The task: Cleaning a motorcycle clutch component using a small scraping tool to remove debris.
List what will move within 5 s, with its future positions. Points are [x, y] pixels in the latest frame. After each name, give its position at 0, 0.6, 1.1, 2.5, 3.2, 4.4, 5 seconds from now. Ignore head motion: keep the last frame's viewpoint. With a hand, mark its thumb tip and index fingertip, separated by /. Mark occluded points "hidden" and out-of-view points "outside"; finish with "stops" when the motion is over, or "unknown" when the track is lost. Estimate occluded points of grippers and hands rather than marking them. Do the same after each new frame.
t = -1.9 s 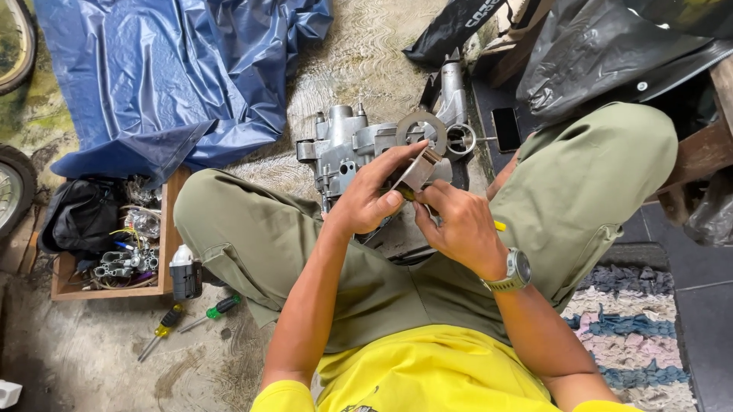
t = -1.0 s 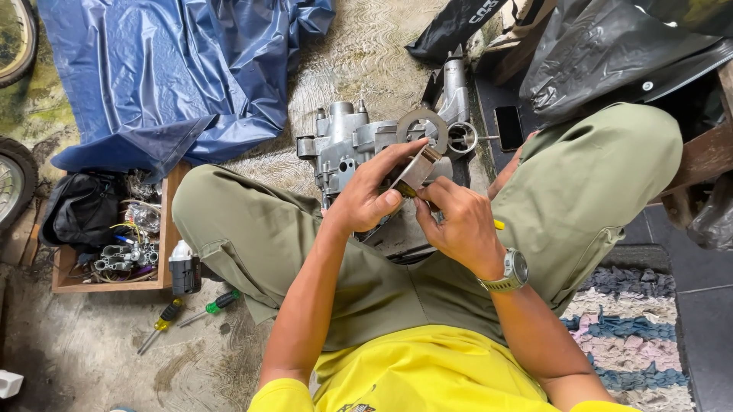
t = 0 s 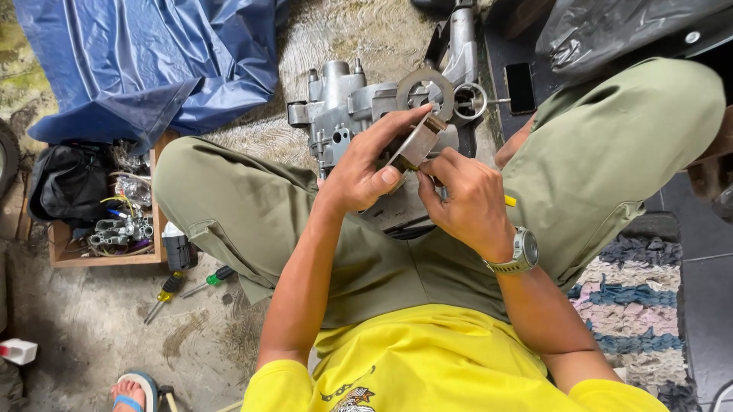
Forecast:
small yellow-handled brush: [439, 182] [431, 191] [429, 193] [430, 196] [440, 193] [431, 197] [437, 197]
left hand: [396, 181]/[426, 108] [393, 188]/[424, 114] [390, 189]/[421, 116] [392, 193]/[423, 118] stops
right hand: [418, 170]/[422, 178] [411, 184]/[416, 191] [410, 185]/[417, 195] [411, 183]/[417, 194] [421, 179]/[423, 186] [413, 188]/[418, 198] [414, 182]/[421, 191]

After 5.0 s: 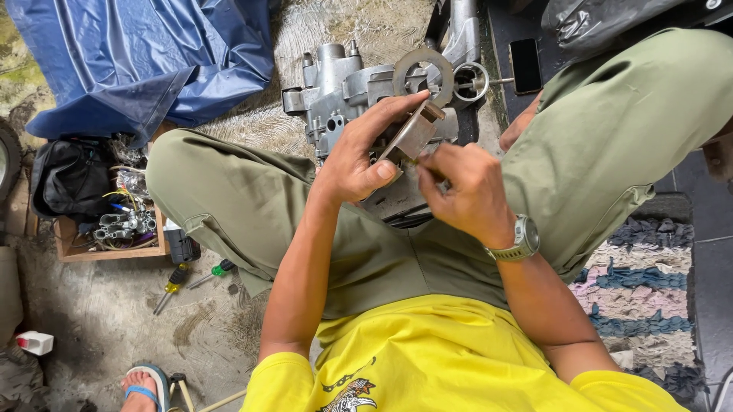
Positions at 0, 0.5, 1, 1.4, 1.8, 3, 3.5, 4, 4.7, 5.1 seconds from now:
round metal clutch part: [411, 134] [407, 126] [396, 126] [396, 128] [391, 121] [414, 119] [415, 111] stops
small yellow-handled brush: [440, 179] [477, 111] [440, 83] [456, 89] [459, 101] [442, 166] stops
left hand: [393, 179]/[423, 96] [391, 166]/[420, 86] [374, 152]/[416, 91] [372, 152]/[408, 77] [367, 142]/[407, 76] [396, 147]/[429, 79] [395, 126]/[426, 77] [401, 126]/[427, 80] stops
right hand: [416, 163]/[423, 173] [443, 119]/[478, 88] [419, 100]/[440, 60] [427, 102]/[456, 61] [440, 107]/[464, 68] [423, 155]/[417, 165] [423, 153]/[417, 160] [427, 159]/[415, 144] stops

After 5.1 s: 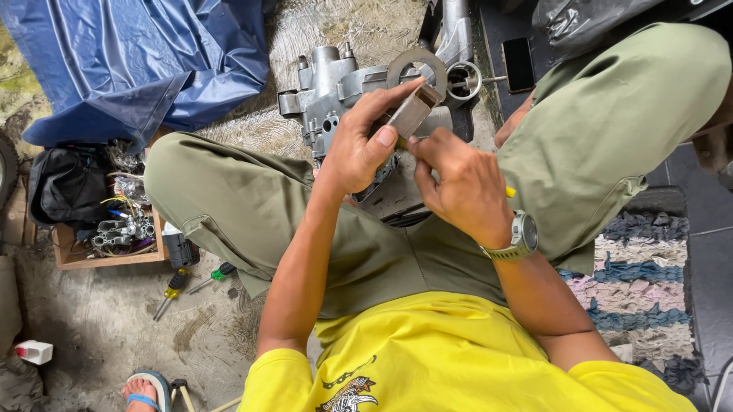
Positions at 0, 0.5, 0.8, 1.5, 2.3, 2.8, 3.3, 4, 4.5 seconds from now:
left hand: [395, 132]/[418, 86] [396, 133]/[418, 85] [399, 135]/[420, 86] [396, 141]/[417, 83] [398, 142]/[417, 83] [397, 144]/[418, 82] stops
right hand: [421, 161]/[410, 146] [426, 153]/[418, 143] [421, 163]/[410, 150] [418, 157]/[414, 166] [416, 152]/[413, 162] [410, 161]/[410, 166] [417, 150]/[418, 159] [423, 151]/[420, 155] [414, 160]/[410, 167]

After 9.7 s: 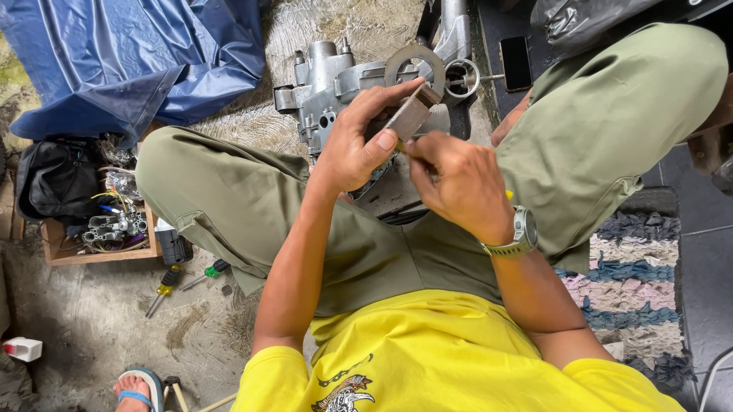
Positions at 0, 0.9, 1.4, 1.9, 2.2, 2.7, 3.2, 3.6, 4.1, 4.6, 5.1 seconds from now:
right hand: [413, 158]/[414, 165] [415, 152]/[415, 161] [417, 152]/[416, 158] [411, 157]/[412, 166] [413, 160]/[412, 167] [414, 156]/[414, 159] [416, 150]/[419, 156] [411, 160]/[412, 165] [415, 151]/[417, 160] [417, 151]/[418, 159] [417, 159]/[414, 149]

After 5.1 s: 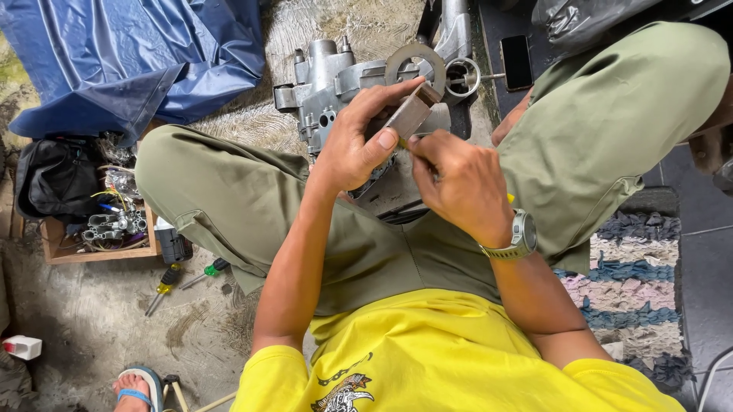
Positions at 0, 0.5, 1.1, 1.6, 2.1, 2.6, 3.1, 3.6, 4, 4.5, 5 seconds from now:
small yellow-handled brush: [434, 164] [428, 168] [437, 164] [437, 164] [438, 163] [437, 164] [438, 165] [436, 164] [432, 164] [435, 164] [447, 144]
right hand: [418, 158]/[415, 147] [415, 163]/[409, 151] [421, 154]/[418, 141] [423, 151]/[418, 140] [423, 153]/[420, 141] [423, 152]/[419, 140] [425, 153]/[420, 141] [422, 154]/[419, 144] [419, 159]/[416, 151] [422, 153]/[419, 148] [442, 147]/[443, 144]

